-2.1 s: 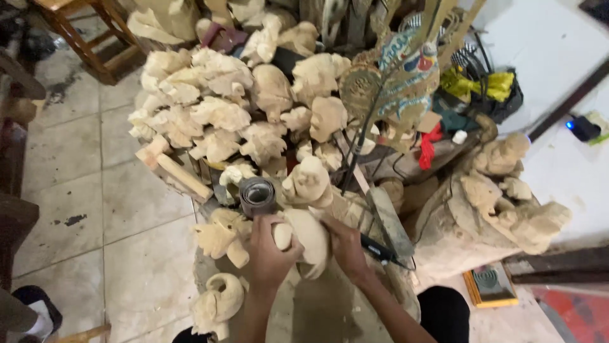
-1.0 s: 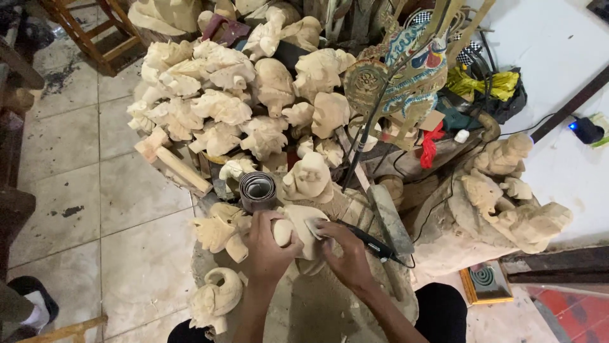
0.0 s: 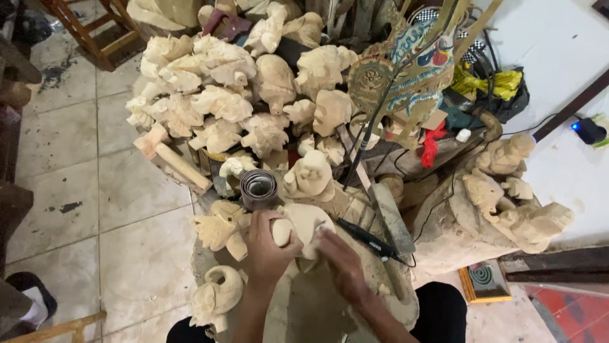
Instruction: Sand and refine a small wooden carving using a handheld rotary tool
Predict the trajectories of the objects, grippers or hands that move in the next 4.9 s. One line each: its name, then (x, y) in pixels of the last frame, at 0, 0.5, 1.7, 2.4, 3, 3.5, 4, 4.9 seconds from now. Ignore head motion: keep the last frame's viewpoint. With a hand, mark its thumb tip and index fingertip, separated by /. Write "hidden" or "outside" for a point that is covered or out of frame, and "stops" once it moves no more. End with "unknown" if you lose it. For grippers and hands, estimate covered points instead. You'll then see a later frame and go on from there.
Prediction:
small piece of brown sandpaper: (323, 229) hidden (321, 217) (316, 213) (325, 219) (315, 222) hidden hidden
right hand: (321, 245)/(312, 265) (328, 249)/(318, 269) (329, 226)/(320, 212) (321, 223)/(315, 210) (331, 230)/(325, 217) (314, 240)/(306, 243) (311, 248)/(306, 229) (326, 227)/(316, 214)

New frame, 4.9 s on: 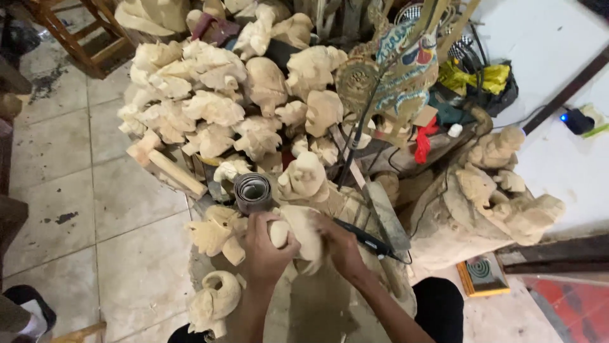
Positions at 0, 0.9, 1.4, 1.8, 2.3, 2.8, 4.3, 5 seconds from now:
small piece of brown sandpaper: hidden (327, 228) (317, 226) (312, 245) hidden hidden (298, 221) (310, 218)
right hand: (321, 229)/(311, 216) (330, 243)/(326, 229) (324, 249)/(319, 230) (314, 262)/(309, 249) (317, 249)/(308, 240) (313, 220)/(301, 208) (302, 252)/(299, 223) (321, 229)/(301, 238)

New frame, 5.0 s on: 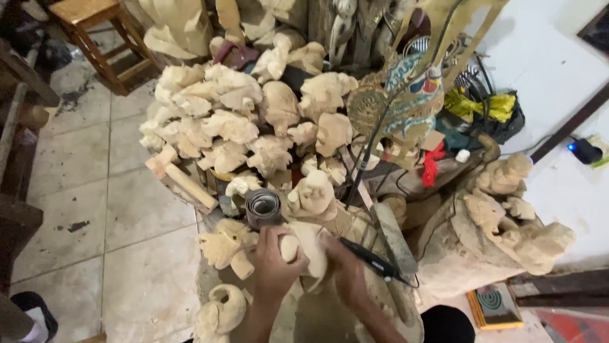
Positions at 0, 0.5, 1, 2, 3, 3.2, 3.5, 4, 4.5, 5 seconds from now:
pale wooden head carving: (305, 250) (309, 248) (308, 249) (307, 247) (314, 248) (315, 248) (307, 239) (299, 238) stops
small piece of brown sandpaper: (317, 233) (324, 231) (319, 229) hidden (348, 237) (349, 239) (331, 242) (325, 226) (318, 224) (327, 213)
left hand: (297, 250)/(287, 235) (300, 249)/(289, 233) (298, 248)/(289, 234) (297, 249)/(288, 231) (307, 260)/(309, 230) (312, 257)/(307, 229) (303, 248)/(285, 226) (297, 249)/(282, 234) stops
right hand: (327, 243)/(308, 252) (327, 250)/(330, 230) (326, 240)/(320, 225) (343, 251)/(327, 238) (359, 238)/(358, 226) (360, 240)/(350, 235) (337, 258)/(333, 237) (327, 237)/(311, 232) (318, 229)/(309, 222) (335, 228)/(326, 216)

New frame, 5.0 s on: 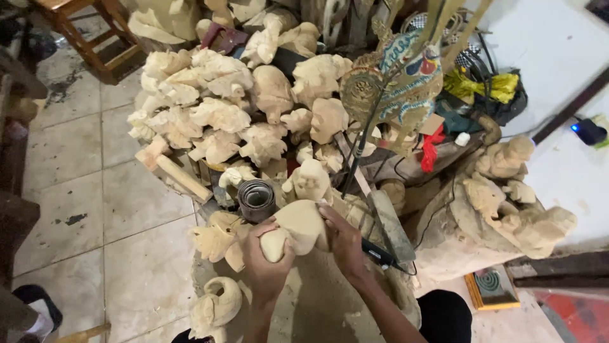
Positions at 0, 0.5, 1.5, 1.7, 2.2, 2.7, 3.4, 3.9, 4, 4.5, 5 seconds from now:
pale wooden head carving: (293, 230) (288, 229) (293, 230) (294, 231) (295, 233) (294, 240) (299, 253) (304, 243) (306, 243) (305, 240) (298, 243)
small piece of brown sandpaper: (323, 205) (322, 207) (303, 218) (314, 205) (316, 215) (299, 230) (320, 216) (335, 221) (342, 221) (316, 225) (301, 228)
left hand: (287, 241)/(274, 228) (281, 237)/(268, 224) (297, 242)/(278, 222) (294, 238)/(279, 223) (294, 243)/(280, 227) (291, 252)/(281, 238) (303, 278)/(286, 260) (314, 260)/(304, 243) (320, 258)/(306, 240) (309, 260)/(303, 242) (287, 249)/(274, 233)
right hand: (330, 221)/(322, 208) (334, 220)/(315, 212) (309, 227)/(298, 243) (323, 215)/(314, 203) (319, 229)/(313, 219) (308, 253)/(298, 236) (327, 232)/(318, 221) (340, 225)/(333, 213) (349, 222)/(338, 214) (331, 233)/(316, 224) (308, 250)/(297, 230)

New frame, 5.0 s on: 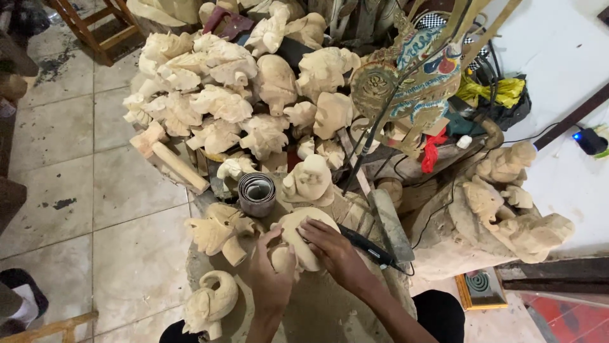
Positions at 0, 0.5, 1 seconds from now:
right hand: (310, 248)/(300, 227) (315, 224)/(308, 210) (323, 228)/(310, 211)

